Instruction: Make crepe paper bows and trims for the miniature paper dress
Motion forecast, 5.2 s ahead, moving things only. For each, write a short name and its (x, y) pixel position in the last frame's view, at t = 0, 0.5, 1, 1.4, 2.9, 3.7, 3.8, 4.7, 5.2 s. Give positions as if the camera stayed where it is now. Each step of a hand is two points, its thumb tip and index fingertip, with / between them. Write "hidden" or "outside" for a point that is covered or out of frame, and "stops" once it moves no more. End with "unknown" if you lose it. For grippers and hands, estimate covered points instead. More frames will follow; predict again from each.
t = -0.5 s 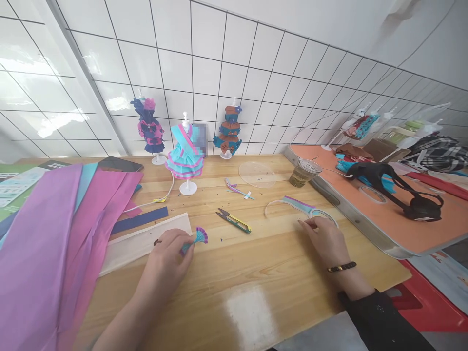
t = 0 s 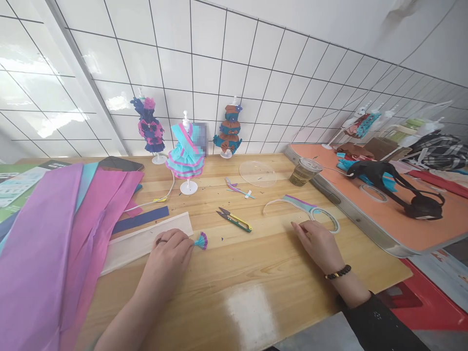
roll of white double-sided tape: (325, 219) (322, 218) (313, 211) (268, 230) (283, 259) (285, 260) (284, 260) (283, 255) (282, 254)
flat teal paper strip with purple edge: (298, 203) (298, 203) (287, 200) (238, 239) (232, 286) (244, 274) (245, 274) (244, 270) (241, 270)
left hand: (189, 244)/(193, 251) (188, 246)/(195, 249) (199, 249)/(200, 234) (206, 267)/(204, 234) (207, 307)/(216, 285) (232, 345)/(239, 287) (230, 348)/(238, 286) unknown
right hand: (295, 227)/(301, 237) (311, 221)/(318, 222) (306, 228)/(308, 228) (268, 250)/(265, 251) (270, 269)/(274, 277) (267, 268)/(272, 277) (267, 268)/(272, 277) (264, 260)/(269, 265) (265, 259)/(270, 264)

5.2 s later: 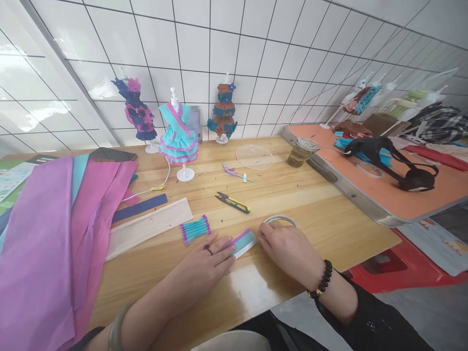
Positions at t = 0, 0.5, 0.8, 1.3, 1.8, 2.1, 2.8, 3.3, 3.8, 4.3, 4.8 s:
flat teal paper strip with purple edge: (239, 245) (241, 245) (249, 241) (248, 240) (250, 239) (250, 239) (248, 236) (247, 236) (243, 238) stops
left hand: (225, 268)/(237, 264) (231, 264)/(231, 265) (238, 259)/(235, 260) (240, 257)/(239, 259) (242, 258)/(252, 242) (242, 259)/(252, 242) (242, 259)/(252, 239) (241, 261)/(251, 234) (240, 258)/(248, 240) (241, 257)/(248, 239) (240, 257)/(252, 245)

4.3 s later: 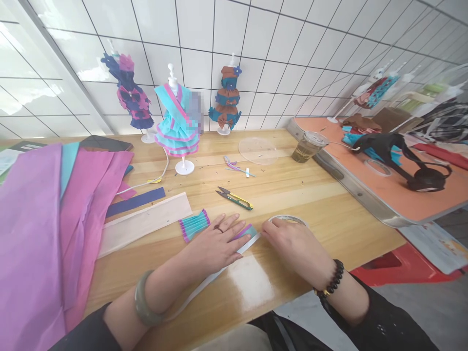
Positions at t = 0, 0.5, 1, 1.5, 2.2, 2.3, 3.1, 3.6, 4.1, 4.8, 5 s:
flat teal paper strip with purple edge: (245, 236) (241, 237) (248, 235) (246, 236) (243, 240) (243, 240) (240, 244) stops
right hand: (272, 234)/(272, 239) (266, 232)/(270, 238) (268, 233)/(272, 239) (270, 234)/(272, 240) (272, 234)/(271, 238) (271, 233)/(271, 238) (269, 235)/(274, 241) (277, 244)/(278, 251) (280, 245)/(278, 249) (276, 236)/(272, 239) (275, 235)/(271, 238)

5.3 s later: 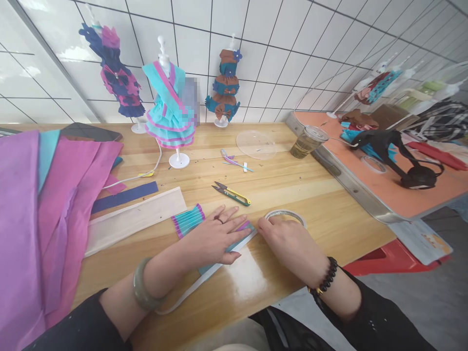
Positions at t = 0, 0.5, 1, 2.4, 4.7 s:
roll of white double-sided tape: (285, 223) (286, 225) (286, 225) (286, 223) (265, 231)
flat teal paper strip with purple edge: (234, 244) (235, 243) (240, 244) (240, 239) (217, 283)
left hand: (239, 257)/(252, 230) (242, 256)/(250, 223) (242, 247)/(257, 226) (245, 249)/(255, 217) (243, 255)/(239, 268)
right hand: (271, 231)/(267, 234) (270, 233)/(270, 237) (272, 233)/(271, 237) (263, 229)/(270, 235) (262, 265)/(250, 258)

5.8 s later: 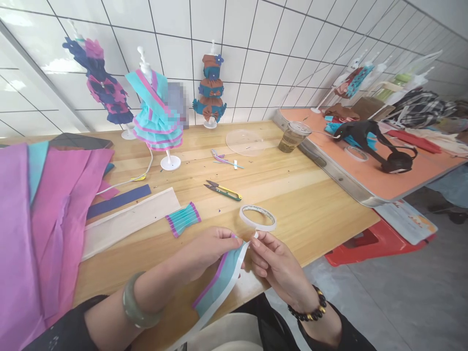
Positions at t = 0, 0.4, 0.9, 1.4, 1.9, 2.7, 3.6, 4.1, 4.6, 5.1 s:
roll of white double-sided tape: (257, 217) (256, 222) (253, 225) (254, 228) (253, 228) (252, 228) (255, 218) (255, 219) (257, 213) (256, 210)
left hand: (246, 243)/(238, 254) (240, 237)/(233, 249) (241, 234)/(232, 247) (240, 234)/(232, 248) (241, 235)/(230, 250) (241, 236)/(231, 251) (243, 237)/(233, 253) (247, 234)/(234, 252) (251, 241)/(238, 252) (242, 261)/(230, 258)
right hand: (255, 239)/(255, 245) (255, 246)/(254, 247) (253, 251)/(253, 250) (251, 254)/(254, 256) (247, 254)/(254, 259) (246, 255)/(252, 259) (250, 242)/(251, 240) (250, 242)/(253, 242) (252, 239)/(254, 240) (250, 237)/(252, 236)

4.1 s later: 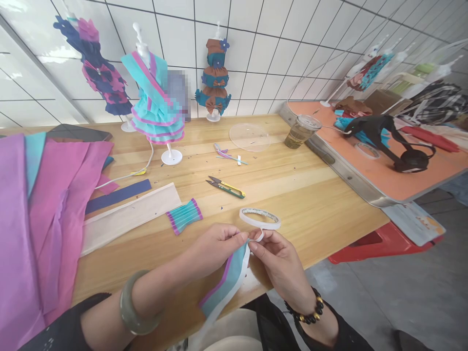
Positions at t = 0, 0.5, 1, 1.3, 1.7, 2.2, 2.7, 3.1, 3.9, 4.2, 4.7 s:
roll of white double-sided tape: (260, 218) (261, 212) (261, 209) (261, 207) (263, 203) (264, 202) (263, 203) (260, 203) (260, 203) (260, 199) (260, 196)
flat teal paper strip with purple edge: (228, 278) (226, 275) (223, 272) (222, 271) (224, 266) (224, 260) (225, 258) (223, 260) (228, 258) (234, 251) (237, 248)
left hand: (251, 235)/(237, 252) (256, 242)/(241, 253) (245, 262)/(232, 259) (245, 262)/(242, 258) (243, 260)/(240, 253) (237, 272)/(235, 257) (238, 272)/(242, 254) (236, 267)/(238, 252) (238, 275)/(228, 267) (236, 284)/(229, 268) (233, 288)/(224, 275)
right hand: (253, 243)/(256, 243) (256, 240)/(257, 240) (254, 237)/(255, 236) (254, 234)/(256, 232) (258, 230)/(257, 225) (262, 226)/(257, 221) (267, 227)/(259, 227) (265, 238)/(262, 225) (256, 231)/(248, 225) (259, 226)/(252, 219) (261, 224)/(255, 216)

